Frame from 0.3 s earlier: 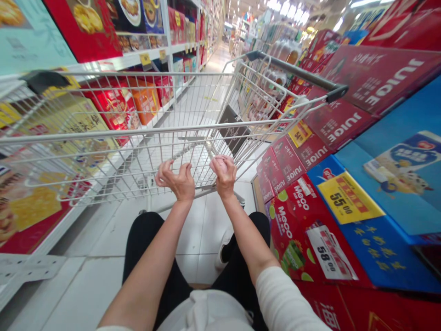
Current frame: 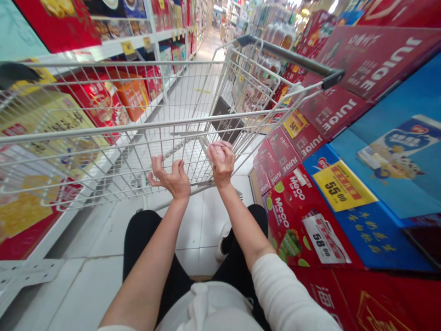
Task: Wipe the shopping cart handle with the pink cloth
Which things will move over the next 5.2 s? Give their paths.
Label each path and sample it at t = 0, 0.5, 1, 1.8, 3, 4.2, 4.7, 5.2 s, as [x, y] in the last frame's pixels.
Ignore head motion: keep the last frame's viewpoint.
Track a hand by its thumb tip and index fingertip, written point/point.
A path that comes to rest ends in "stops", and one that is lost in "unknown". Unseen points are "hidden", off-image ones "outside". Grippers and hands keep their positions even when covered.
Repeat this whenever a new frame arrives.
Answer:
pink cloth: [218, 149] [215, 151] [215, 150] [211, 160] [204, 168] [199, 135] [195, 143] [193, 125]
metal wire shopping cart: [178, 121] [178, 122] [179, 123] [180, 121] [179, 122] [163, 125] stops
left hand: [181, 162]/[181, 163] [181, 162]/[181, 163] [181, 163]/[182, 163] [182, 162]/[183, 164] [183, 162]/[184, 164] [146, 166]/[135, 156] [140, 170]/[134, 166] [139, 171]/[136, 165]
right hand: [216, 157]/[210, 148] [209, 159]/[205, 151] [210, 158]/[205, 149] [208, 164]/[204, 157] [198, 172]/[197, 167] [191, 147]/[185, 137] [186, 156]/[181, 148] [187, 141]/[180, 127]

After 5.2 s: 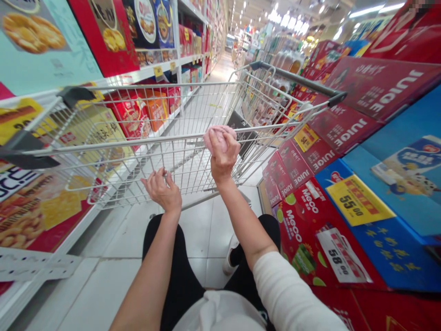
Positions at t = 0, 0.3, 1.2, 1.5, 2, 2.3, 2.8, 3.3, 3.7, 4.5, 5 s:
pink cloth: [218, 136] [215, 149] [200, 129] [251, 124] [226, 140] [238, 140] [215, 142] [224, 148] [215, 164] [198, 187] [201, 187]
right hand: [211, 149]/[207, 137] [209, 155]/[203, 147] [204, 140]/[196, 125] [245, 134]/[242, 117] [224, 149]/[220, 134] [233, 146]/[233, 131] [207, 155]/[204, 146] [218, 159]/[212, 151] [211, 170]/[206, 163] [194, 188]/[191, 185] [201, 186]/[196, 184]

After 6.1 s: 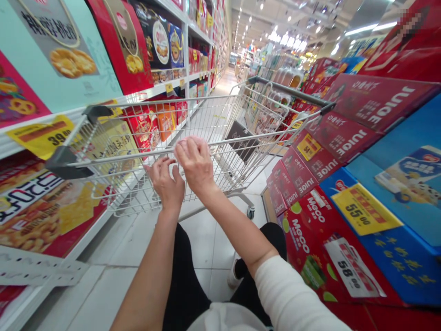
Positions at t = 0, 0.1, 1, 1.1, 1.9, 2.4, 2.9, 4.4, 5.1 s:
pink cloth: [189, 147] [195, 148] [205, 154] [203, 161] [197, 160] [197, 165] [197, 165] [206, 166] [195, 193]
left hand: [175, 167]/[177, 163] [176, 169]/[178, 163] [174, 180]/[180, 161] [173, 182]/[181, 161] [171, 187]/[180, 163] [172, 185]/[180, 164] [173, 196]/[182, 182] [172, 203]/[179, 183] [172, 201]/[179, 183]
right hand: [188, 155]/[184, 144] [192, 152]/[188, 145] [198, 164]/[195, 157] [195, 166]/[192, 160] [188, 173]/[184, 167] [188, 177]/[184, 169] [188, 177]/[184, 170] [199, 175]/[194, 168] [189, 196]/[186, 193]

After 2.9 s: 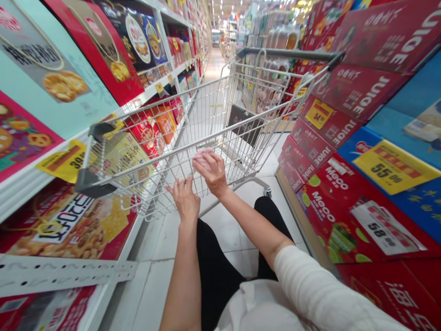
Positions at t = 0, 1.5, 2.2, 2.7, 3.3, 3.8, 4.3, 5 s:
pink cloth: [205, 158] [214, 157] [210, 185] [206, 189] [215, 189] [211, 192] [208, 183] [177, 147]
right hand: [199, 171]/[194, 165] [209, 168]/[203, 162] [205, 190]/[201, 187] [199, 193]/[198, 191] [208, 191]/[208, 189] [209, 196]/[204, 193] [204, 190]/[200, 187] [171, 161]/[163, 155]

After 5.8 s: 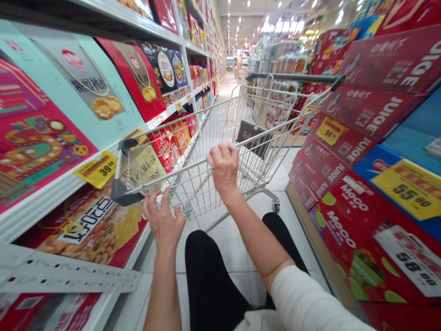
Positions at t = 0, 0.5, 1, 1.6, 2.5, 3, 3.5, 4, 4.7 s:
pink cloth: [219, 153] [207, 160] [201, 167] [217, 166] [209, 184] [207, 187] [208, 189] [216, 188] [216, 189]
left hand: [177, 204]/[169, 188] [175, 208]/[176, 188] [181, 206]/[180, 187] [180, 206]/[180, 186] [187, 209]/[184, 192] [192, 215]/[193, 199] [193, 216]/[194, 198] [194, 215]/[193, 198] [196, 213]/[193, 198]
right hand: [213, 160]/[207, 153] [203, 165]/[194, 158] [196, 176]/[190, 169] [209, 173]/[206, 170] [203, 193]/[202, 191] [200, 198]/[199, 196] [198, 196]/[197, 193] [206, 192]/[207, 190] [212, 190]/[210, 190]

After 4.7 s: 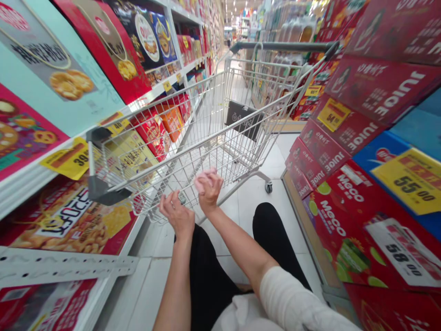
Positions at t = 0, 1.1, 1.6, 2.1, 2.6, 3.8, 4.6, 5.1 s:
pink cloth: [204, 180] [194, 174] [195, 191] [194, 195] [204, 191] [191, 197] [158, 173] [155, 174]
metal wire shopping cart: [209, 136] [210, 134] [210, 134] [210, 136] [208, 135] [213, 135] [198, 135] [195, 133]
left hand: [182, 206]/[178, 190] [181, 209]/[178, 191] [181, 209]/[178, 192] [180, 209]/[178, 192] [183, 216]/[180, 202] [188, 217]/[188, 203] [141, 199]/[135, 182] [131, 196]/[129, 181]
right hand: [199, 182]/[197, 181] [186, 184]/[186, 180] [185, 200]/[188, 196] [185, 203]/[186, 202] [196, 196]/[198, 194] [185, 199]/[184, 198] [155, 186]/[147, 180] [154, 174]/[149, 170]

